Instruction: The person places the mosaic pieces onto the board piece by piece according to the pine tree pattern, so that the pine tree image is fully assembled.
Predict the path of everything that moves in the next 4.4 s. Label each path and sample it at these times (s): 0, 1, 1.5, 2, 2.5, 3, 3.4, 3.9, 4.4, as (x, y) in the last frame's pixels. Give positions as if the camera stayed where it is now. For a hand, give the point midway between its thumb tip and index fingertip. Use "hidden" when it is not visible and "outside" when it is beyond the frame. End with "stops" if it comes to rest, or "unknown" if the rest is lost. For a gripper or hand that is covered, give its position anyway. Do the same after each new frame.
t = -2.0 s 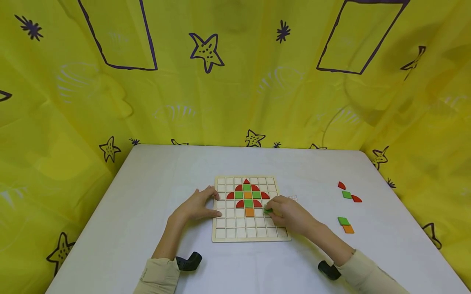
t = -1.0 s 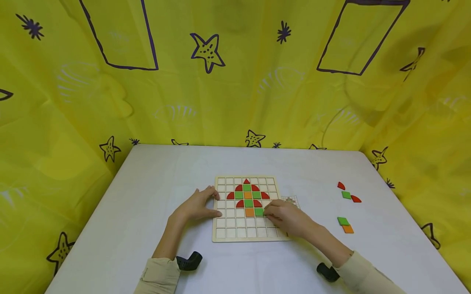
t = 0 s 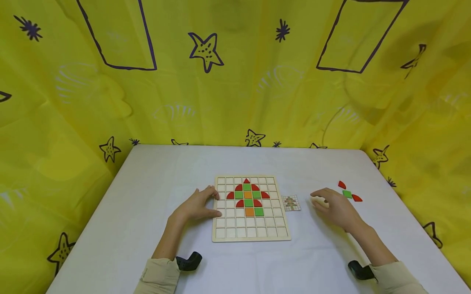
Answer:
green square tile: (347, 194) (347, 194) (345, 194) (335, 196) (313, 198) (295, 199) (281, 202) (263, 207) (249, 212)
right hand: (316, 201) (351, 198) (349, 198) (337, 199) (317, 200) (299, 202) (284, 204) (265, 210) (252, 215)

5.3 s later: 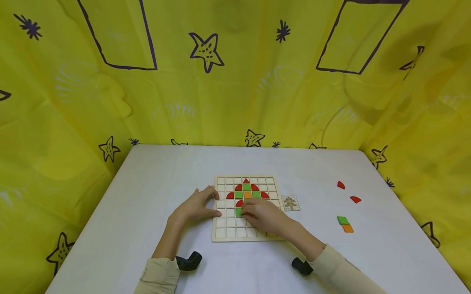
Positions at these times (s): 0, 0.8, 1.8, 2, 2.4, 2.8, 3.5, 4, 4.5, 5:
green square tile: (343, 220) (343, 220) (343, 220) (343, 220) (344, 220) (344, 219) (322, 213) (293, 212) (269, 219) (258, 221)
right hand: (245, 218) (278, 212) (322, 214) (331, 215) (342, 220) (344, 223) (323, 215) (294, 216) (270, 224) (258, 226)

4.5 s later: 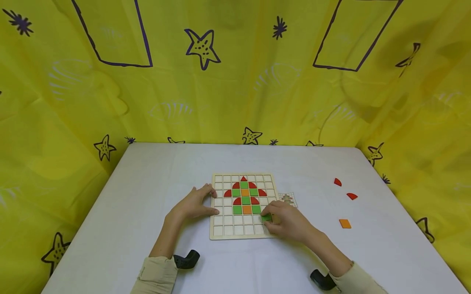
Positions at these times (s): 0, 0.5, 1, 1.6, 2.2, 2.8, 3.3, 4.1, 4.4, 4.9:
green square tile: (266, 217) (256, 219) (247, 219) stops
orange square tile: (344, 223) (344, 223) (344, 223) (344, 223) (344, 223) (345, 223) (345, 222) (322, 215) (303, 211) (278, 214)
right hand: (267, 222) (255, 224) (249, 226) (266, 219) (304, 216) (331, 218) (343, 226) (322, 218) (304, 214) (279, 217)

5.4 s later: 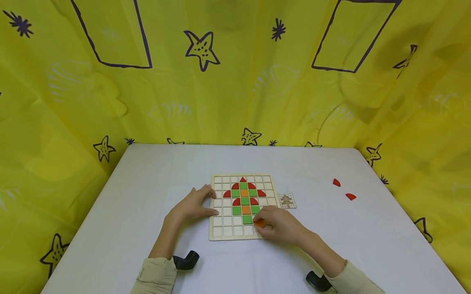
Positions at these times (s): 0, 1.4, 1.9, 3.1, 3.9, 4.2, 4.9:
orange square tile: (260, 223) (248, 230) stops
red quarter-circle tile: (351, 196) (351, 196) hidden (351, 195) (340, 197) (333, 195) (305, 192)
right hand: (259, 227) (295, 206) (323, 198) (354, 198) (343, 198) (336, 196) (308, 194)

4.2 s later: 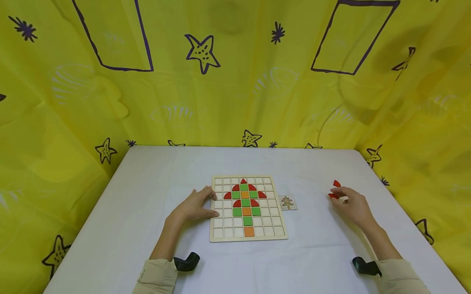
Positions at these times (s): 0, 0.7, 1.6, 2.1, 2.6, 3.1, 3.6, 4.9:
red quarter-circle tile: (333, 196) (305, 193) (273, 206) (266, 210) stops
right hand: (336, 197) (308, 195) (274, 209) (265, 212) (273, 208) (302, 197) (324, 192) (338, 183)

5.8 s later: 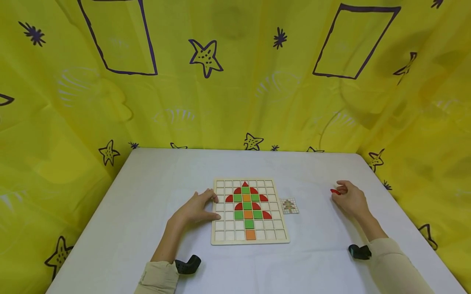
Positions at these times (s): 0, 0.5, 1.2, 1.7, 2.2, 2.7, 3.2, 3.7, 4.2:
red quarter-circle tile: (335, 191) (329, 193) (303, 194) (285, 197) (264, 206) (249, 209) (236, 212) (229, 215) hidden
right hand: (339, 190) (333, 191) (306, 192) (288, 196) (267, 204) (252, 208) (237, 210) (229, 212) unknown

